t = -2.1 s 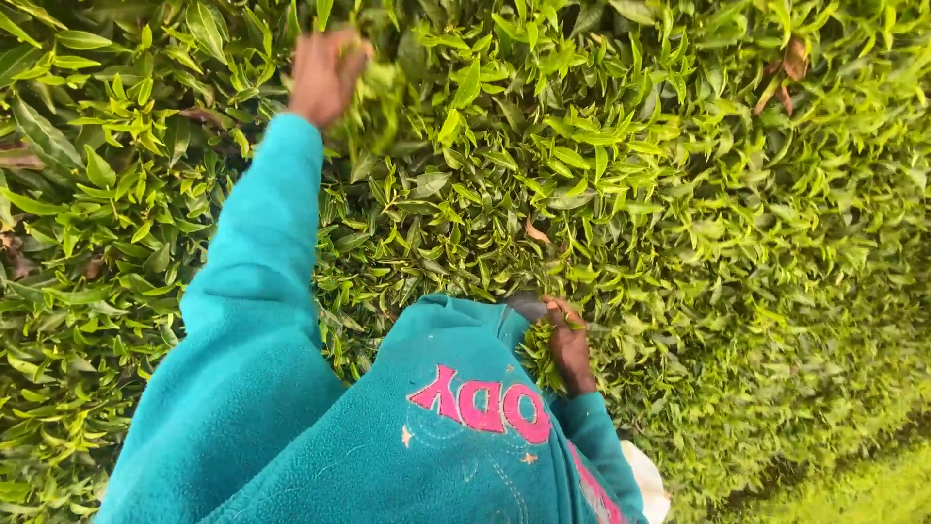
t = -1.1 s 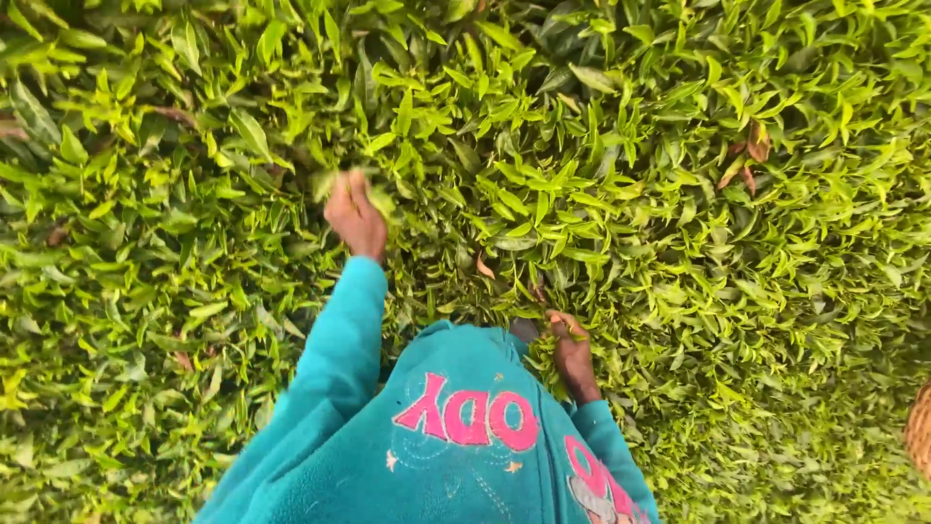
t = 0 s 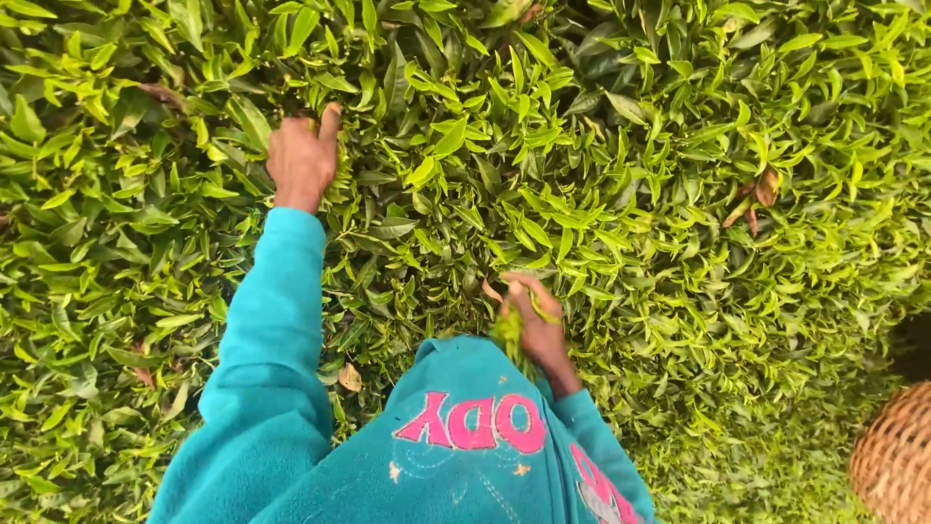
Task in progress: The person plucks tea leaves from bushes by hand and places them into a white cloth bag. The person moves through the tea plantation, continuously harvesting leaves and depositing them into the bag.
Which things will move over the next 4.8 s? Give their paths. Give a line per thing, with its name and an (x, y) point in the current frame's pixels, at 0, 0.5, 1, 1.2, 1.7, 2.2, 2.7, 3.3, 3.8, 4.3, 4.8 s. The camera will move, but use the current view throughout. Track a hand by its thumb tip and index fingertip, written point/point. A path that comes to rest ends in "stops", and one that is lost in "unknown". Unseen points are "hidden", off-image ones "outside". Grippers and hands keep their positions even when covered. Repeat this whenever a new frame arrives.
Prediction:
small bunch of plucked tea leaves: (339, 172) hidden hidden hidden (397, 163) (442, 131) (480, 133) (488, 143) (492, 134) (496, 153) (460, 257)
large bunch of plucked tea leaves: (509, 330) (414, 211) (444, 178) (444, 180) (452, 157) (490, 229) (511, 180) (522, 171) (550, 154) (560, 157) (553, 145)
left hand: (332, 120)/(327, 149) (319, 131)/(326, 148) (330, 113)/(312, 126) (326, 119)/(308, 134) (394, 116)/(390, 126) (437, 55)/(460, 89) (477, 73)/(484, 88) (489, 89)/(494, 115) (512, 80)/(510, 75) (510, 110)/(506, 129) (486, 211)/(485, 220)
right hand: (514, 284)/(500, 273) (439, 156)/(423, 158) (456, 143)/(456, 144) (468, 131)/(456, 148) (461, 107)/(456, 93) (523, 171)/(493, 197) (542, 139)/(525, 143) (554, 125)/(549, 117) (575, 105)/(568, 99) (588, 104)/(566, 121) (546, 79)/(541, 86)

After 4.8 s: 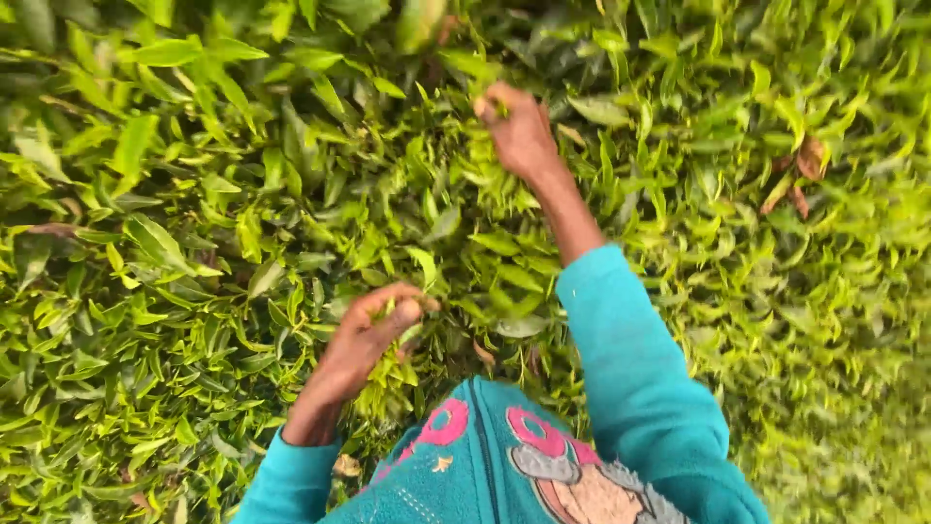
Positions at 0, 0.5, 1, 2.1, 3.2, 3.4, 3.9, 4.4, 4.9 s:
small bunch of plucked tea leaves: (390, 371) (413, 353) hidden (374, 330) (386, 312) (404, 368) (407, 362) (417, 350) (452, 294)
large bunch of plucked tea leaves: (505, 182) (521, 195) (558, 403) (536, 399) (505, 400) (503, 387) (473, 337) (478, 320) (487, 330)
left hand: (414, 305)/(420, 311) (437, 310)/(440, 301) (458, 218)/(456, 187) (371, 290)/(376, 298) (370, 250)/(387, 267) (391, 301)/(406, 339) (387, 299)/(409, 314) (375, 275)/(402, 322) (466, 229)/(476, 224)
right hand: (478, 104)/(474, 115) (508, 119)/(507, 142) (558, 344)/(545, 352) (527, 342)/(503, 331) (478, 364)/(460, 352) (491, 338)/(483, 327) (486, 287)/(469, 293) (500, 280)/(491, 269) (517, 278)/(509, 264)

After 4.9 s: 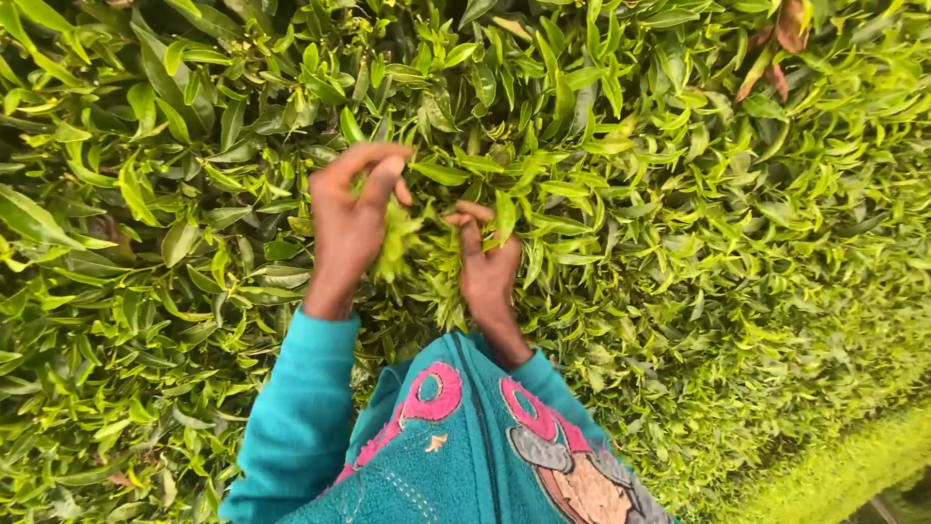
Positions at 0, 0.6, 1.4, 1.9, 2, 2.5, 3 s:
small bunch of plucked tea leaves: (393, 237) (435, 241) (486, 246) (434, 270) (425, 274) (461, 252) (465, 261)
large bunch of plucked tea leaves: (444, 272) (522, 351) (515, 287) (494, 284) (492, 266) (489, 300) (520, 285)
left hand: (398, 160)/(408, 153) (441, 164)/(444, 188) (496, 181)/(493, 211) (443, 198)/(454, 221) (432, 205)/(447, 222) (484, 168)/(475, 199) (494, 200)/(492, 214)
right hand: (470, 211)/(460, 197) (485, 302)/(474, 290) (541, 245)/(528, 241) (523, 224)/(516, 224) (528, 218)/(518, 221) (490, 237)/(480, 251) (553, 222)/(531, 216)

